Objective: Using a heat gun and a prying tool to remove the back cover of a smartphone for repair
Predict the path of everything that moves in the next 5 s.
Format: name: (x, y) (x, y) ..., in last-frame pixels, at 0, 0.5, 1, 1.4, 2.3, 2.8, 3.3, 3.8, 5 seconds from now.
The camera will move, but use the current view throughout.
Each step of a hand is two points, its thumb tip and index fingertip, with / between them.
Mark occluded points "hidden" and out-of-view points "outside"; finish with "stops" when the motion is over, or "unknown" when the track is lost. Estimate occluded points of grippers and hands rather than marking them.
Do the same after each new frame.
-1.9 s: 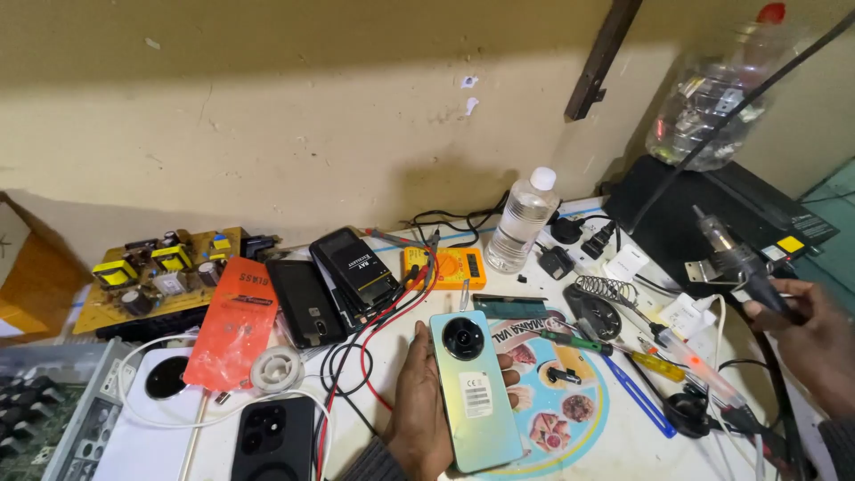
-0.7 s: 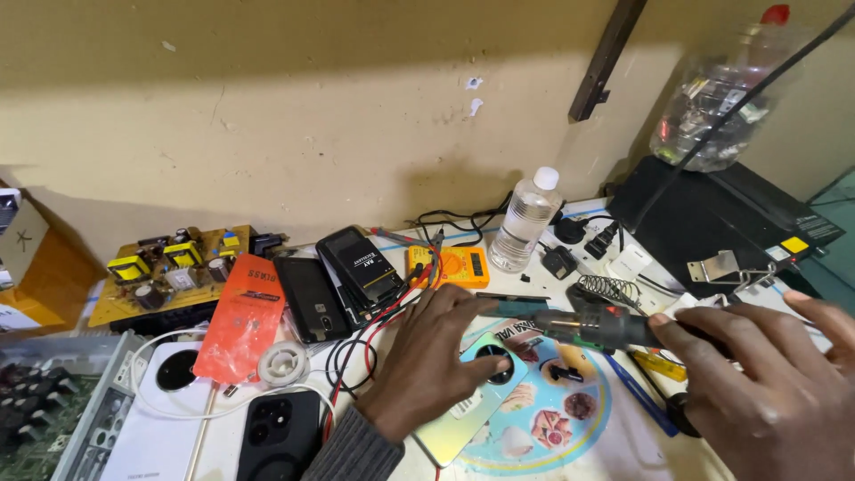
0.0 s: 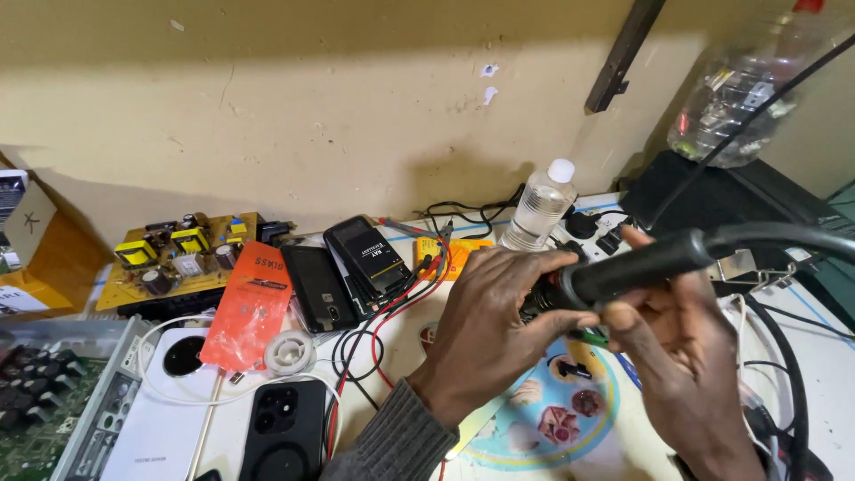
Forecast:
black heat gun with hose: (594, 282) (530, 316) (527, 313) (572, 290) (560, 297) (518, 326) (570, 295) (589, 294) (519, 325)
left hand: (593, 324)/(575, 263) (399, 215)/(408, 208) (365, 184)/(376, 220) (369, 185)/(357, 247) (383, 215)/(324, 254) (390, 215)/(329, 254) (389, 216)/(331, 255) (388, 216)/(332, 256) (385, 213)/(326, 252)
right hand: (613, 305)/(625, 247) (517, 307)/(516, 306) (516, 310)/(519, 307) (564, 275)/(564, 280) (548, 285)/(549, 287) (502, 320)/(501, 324) (562, 281)/(562, 288) (576, 283)/(577, 292) (506, 318)/(504, 322)

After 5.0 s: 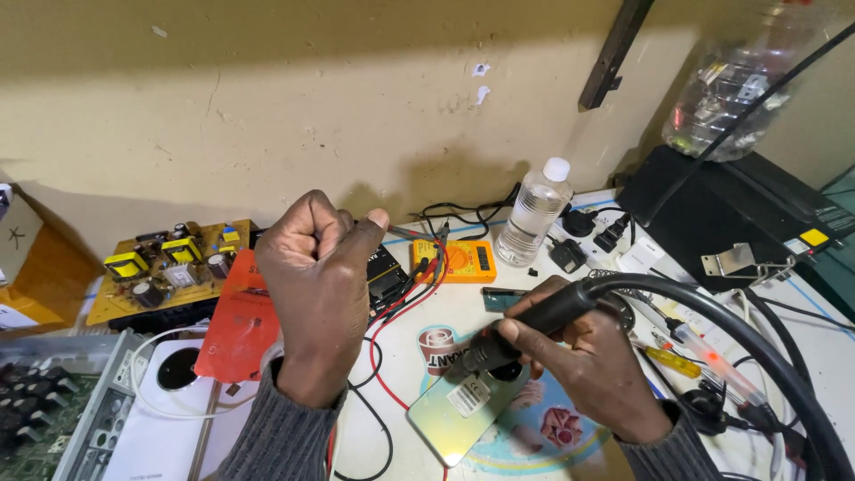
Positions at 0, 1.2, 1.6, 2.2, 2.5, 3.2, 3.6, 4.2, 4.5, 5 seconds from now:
black heat gun with hose: (521, 330) (589, 305) (551, 306) (555, 304) (557, 306) (501, 371) (518, 372) (587, 303) (566, 298) (586, 311)
right hand: (507, 324)/(505, 326) (575, 293)/(577, 301) (539, 300)/(541, 303) (546, 299)/(544, 300) (542, 301)/(541, 307) (483, 373)/(482, 374) (495, 375)/(498, 381) (575, 291)/(577, 306) (559, 286)/(557, 291) (578, 299)/(579, 309)

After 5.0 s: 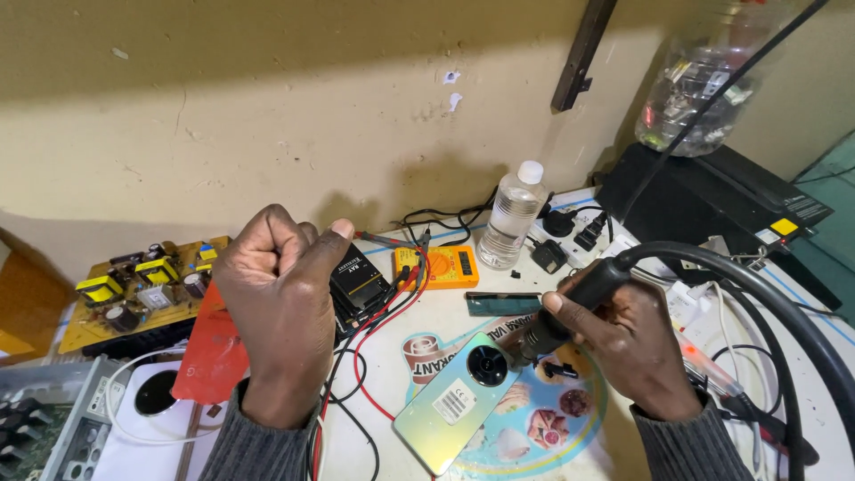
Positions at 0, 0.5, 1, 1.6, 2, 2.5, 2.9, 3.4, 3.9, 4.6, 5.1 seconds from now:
black heat gun with hose: (564, 311) (523, 359) (560, 305) (501, 336) (520, 323) (564, 306) (527, 315) (570, 307) (547, 307) (545, 336) (508, 378)
right hand: (555, 300)/(557, 310) (508, 343)/(513, 347) (550, 291)/(565, 323) (486, 331)/(484, 331) (507, 316)/(507, 320) (552, 289)/(559, 318) (521, 305)/(518, 308) (558, 295)/(558, 304) (537, 297)/(536, 299) (525, 324)/(533, 337) (482, 372)/(493, 378)

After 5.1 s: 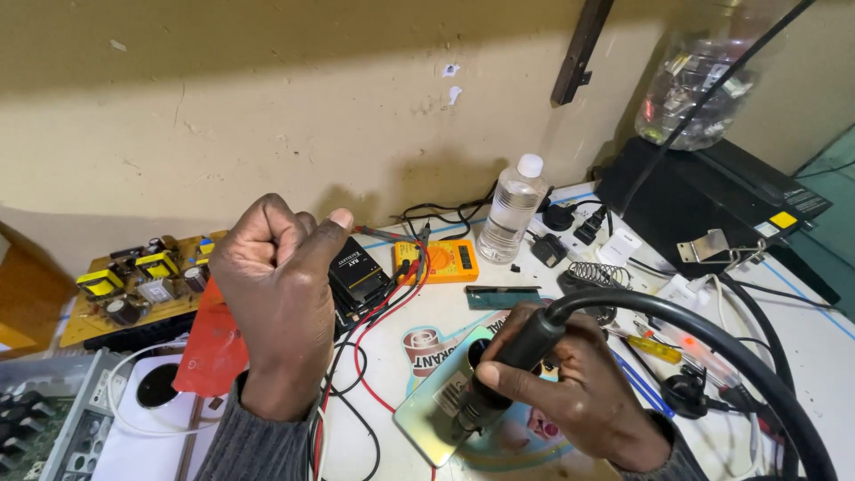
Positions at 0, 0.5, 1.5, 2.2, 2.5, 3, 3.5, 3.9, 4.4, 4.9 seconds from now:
black heat gun with hose: (508, 369) (574, 314) (562, 307) (499, 334) (481, 353) (497, 339) (487, 379) (476, 363) (507, 373) (501, 361)
right hand: (483, 363)/(493, 369) (557, 301)/(562, 313) (550, 298)/(556, 306) (478, 333)/(483, 332) (461, 354)/(458, 355) (479, 337)/(482, 340) (458, 380)/(466, 382) (450, 371)/(451, 366) (478, 373)/(485, 376) (485, 358)/(490, 365)

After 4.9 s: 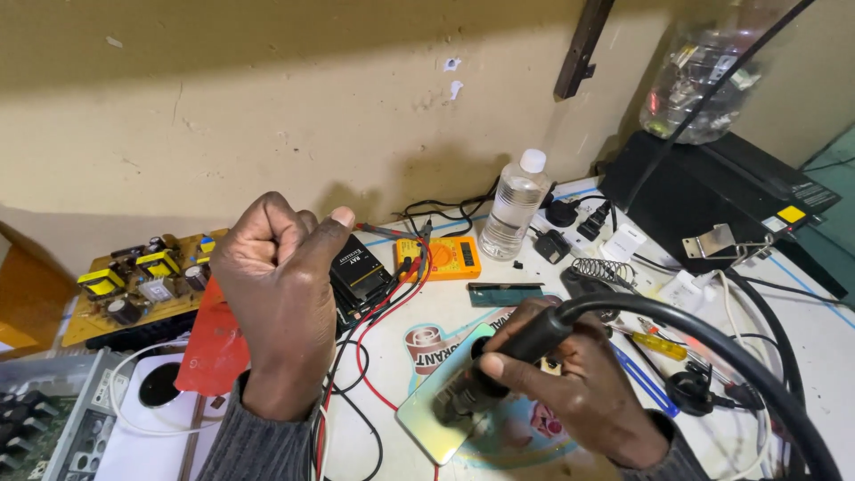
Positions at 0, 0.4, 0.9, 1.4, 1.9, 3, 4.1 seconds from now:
black heat gun with hose: (505, 358) (534, 311) (521, 327) (546, 306) (524, 324) (582, 320) (507, 383)
right hand: (488, 356)/(494, 362) (518, 305)/(522, 312) (507, 319)/(508, 322) (528, 296)/(532, 303) (509, 318)/(513, 318) (562, 313)/(567, 321) (487, 384)/(495, 381)

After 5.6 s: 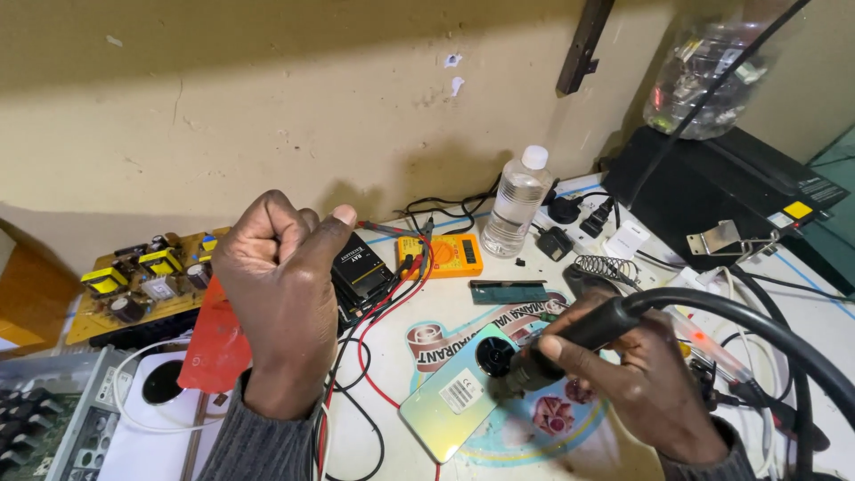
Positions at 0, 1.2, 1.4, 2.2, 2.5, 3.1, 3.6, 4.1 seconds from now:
black heat gun with hose: (564, 346) (541, 313) (513, 340) (520, 344) (528, 332) (555, 322) (568, 333) (542, 359)
left hand: (348, 216)/(283, 267) (349, 215)/(283, 269) (347, 215)/(282, 268) (356, 217)/(292, 269) (379, 223)/(316, 274) (391, 227)/(329, 275) (386, 225)/(320, 275) (384, 224)/(318, 272)
right hand: (545, 341)/(550, 349) (524, 311)/(528, 308) (497, 341)/(496, 332) (501, 345)/(501, 336) (514, 332)/(517, 325) (538, 313)/(545, 308) (550, 321)/(559, 322) (525, 354)/(526, 351)

